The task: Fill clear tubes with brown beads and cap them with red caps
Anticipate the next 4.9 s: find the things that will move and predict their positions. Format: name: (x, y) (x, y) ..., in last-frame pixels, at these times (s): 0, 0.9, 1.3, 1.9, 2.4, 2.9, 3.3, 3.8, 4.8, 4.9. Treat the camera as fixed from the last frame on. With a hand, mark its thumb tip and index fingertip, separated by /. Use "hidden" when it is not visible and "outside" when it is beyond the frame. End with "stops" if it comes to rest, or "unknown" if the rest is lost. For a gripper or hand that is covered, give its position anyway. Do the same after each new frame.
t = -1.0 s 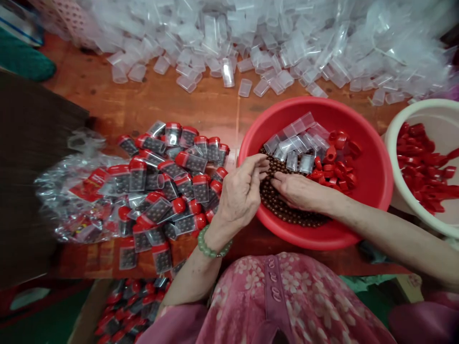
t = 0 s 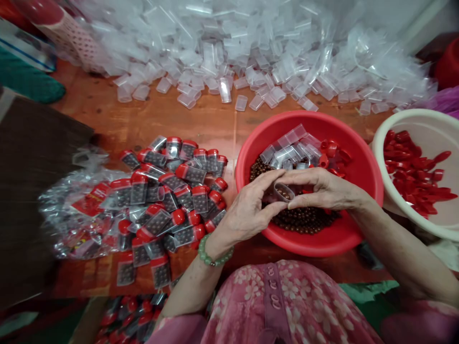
clear plastic tube: (282, 192) (270, 175) (273, 177) (271, 174) (272, 175) (269, 174) (269, 174) (265, 172) (267, 175) (271, 175)
red cap: hidden hidden hidden hidden hidden (317, 167) (288, 177) (295, 176) (294, 165) (299, 155)
left hand: (286, 204)/(288, 169) (281, 188)/(282, 169) (285, 187)/(287, 173) (286, 182)/(281, 172) (284, 192)/(284, 168) (286, 179)/(285, 172) (295, 178)/(281, 174) (292, 175)/(280, 170) (288, 179)/(282, 174) (290, 180)/(284, 175)
right hand: (285, 206)/(269, 193) (286, 197)/(283, 201) (279, 162)/(279, 165) (302, 161)/(288, 154) (313, 201)/(305, 204) (320, 170)/(314, 167) (291, 183)/(287, 172) (293, 183)/(291, 176) (294, 171)/(285, 152) (297, 162)/(294, 139)

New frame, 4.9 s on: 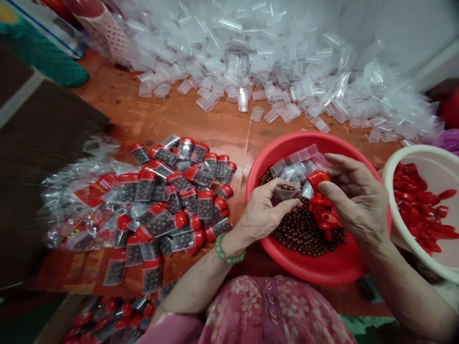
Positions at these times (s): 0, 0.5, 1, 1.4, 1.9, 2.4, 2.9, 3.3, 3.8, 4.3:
clear plastic tube: (285, 193) (290, 199) (290, 199) (291, 201) (289, 195) (291, 197) (217, 199) (195, 202) (168, 205) (168, 205)
red cap: (319, 180) (295, 186) (293, 187) (297, 189) (291, 182) (293, 184) (220, 187) (197, 189) (169, 192) (169, 192)
clear plastic tube: hidden hidden hidden hidden hidden hidden (308, 192) (295, 186) (291, 179) (291, 185)
left hand: (305, 202)/(298, 195) (305, 209)/(306, 203) (304, 209)/(299, 207) (304, 211)/(303, 208) (312, 207)/(301, 206) (313, 212)/(301, 209) (231, 198)/(230, 188) (206, 201)/(197, 181) (269, 194)/(279, 183) (268, 194)/(279, 185)
right hand: (314, 184)/(315, 162) (297, 192)/(292, 183) (295, 195)/(290, 190) (298, 199)/(296, 192) (282, 206)/(286, 172) (281, 207)/(286, 176) (308, 186)/(301, 170) (300, 189)/(288, 185) (297, 191)/(285, 185) (292, 200)/(285, 195)

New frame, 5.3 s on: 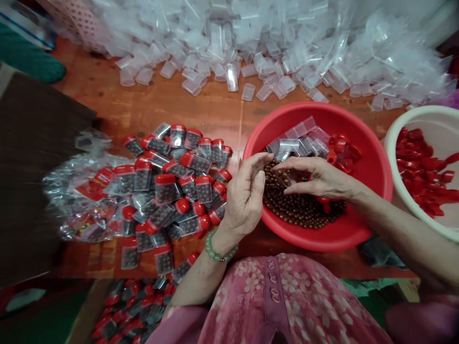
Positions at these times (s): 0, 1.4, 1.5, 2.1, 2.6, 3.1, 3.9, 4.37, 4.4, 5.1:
clear plastic tube: (288, 178) (288, 174) (289, 175) (288, 175) (295, 178) (289, 177) (284, 171) (284, 173) (283, 173) (277, 169)
red cap: hidden hidden hidden hidden (317, 182) (325, 167) (311, 167) (303, 174) (304, 174) (299, 177)
left hand: (265, 173)/(272, 157) (299, 182)/(297, 167) (300, 183)/(297, 168) (303, 185)/(294, 170) (308, 186)/(303, 176) (307, 188)/(303, 175) (307, 182)/(298, 172) (303, 183)/(293, 173) (302, 182)/(293, 172) (299, 176)/(288, 169)
right hand: (283, 194)/(269, 173) (295, 187)/(303, 170) (296, 187)/(303, 170) (308, 193)/(304, 182) (323, 184)/(316, 183) (321, 170)/(319, 163) (313, 165)/(316, 159) (310, 170)/(313, 165) (309, 170)/(312, 166) (299, 185)/(296, 181)

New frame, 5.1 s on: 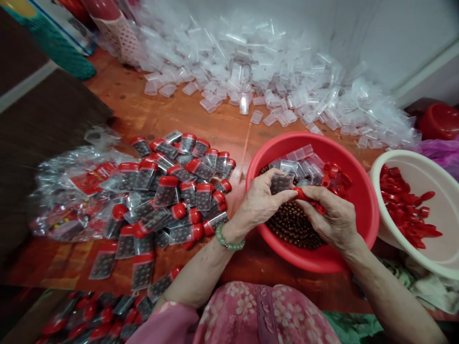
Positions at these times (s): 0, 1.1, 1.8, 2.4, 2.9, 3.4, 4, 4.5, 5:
clear plastic tube: (281, 183) (292, 194) (294, 196) (297, 193) (295, 197) (293, 197) (293, 191) (290, 188) (287, 194)
red cap: (299, 193) (299, 182) (306, 186) (313, 180) (304, 188) (299, 187) (297, 180) (292, 177) (290, 179)
left hand: (299, 192)/(290, 185) (301, 202)/(307, 192) (302, 204)/(304, 196) (303, 204)/(306, 201) (302, 205)/(301, 201) (301, 204)/(302, 200) (310, 197)/(299, 197) (305, 194)/(294, 194) unknown
right hand: (299, 201)/(297, 196) (297, 188)/(296, 179) (303, 190)/(303, 181) (305, 184)/(308, 176) (300, 191)/(299, 183) (296, 194)/(294, 187) (282, 200)/(291, 167) (279, 200)/(284, 169) (276, 203)/(280, 172)

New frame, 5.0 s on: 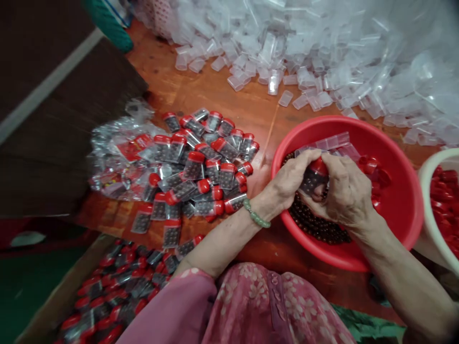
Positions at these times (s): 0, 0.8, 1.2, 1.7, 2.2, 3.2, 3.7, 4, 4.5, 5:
clear plastic tube: (313, 182) (193, 157) (210, 174) stops
red cap: (319, 166) (200, 146) (213, 163) stops
red plastic basin: (347, 192) (347, 192) (344, 193) (343, 192) (344, 190) (342, 182) (342, 177) stops
right hand: (301, 189)/(315, 155) (341, 179)/(332, 177) (309, 159)/(298, 151) (298, 159)/(294, 153) (310, 169)/(296, 158) (287, 173)/(284, 177) (313, 207)/(316, 214) unknown

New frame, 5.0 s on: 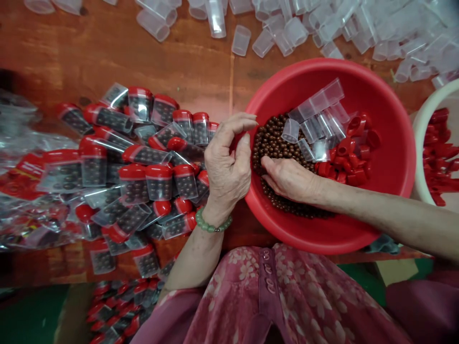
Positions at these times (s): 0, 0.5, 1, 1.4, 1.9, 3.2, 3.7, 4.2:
clear plastic tube: hidden (269, 147) (269, 160) (270, 170) (271, 183) (309, 173) (301, 176) (304, 176)
red plastic basin: (329, 156) (328, 159) (323, 157) (321, 156) (324, 157) (341, 181) stops
left hand: (251, 133)/(259, 128) (247, 132)/(259, 127) (246, 133)/(260, 127) (248, 132)/(259, 128) (247, 134)/(259, 129) (322, 188)/(323, 158) (318, 186)/(321, 159) (333, 198)/(327, 161)
right hand: (268, 175)/(263, 171) (279, 151)/(268, 148) (274, 161)/(270, 158) (275, 158)/(273, 165) (269, 196)/(263, 183) (314, 192)/(303, 164) (313, 200)/(324, 179) (315, 196)/(305, 161)

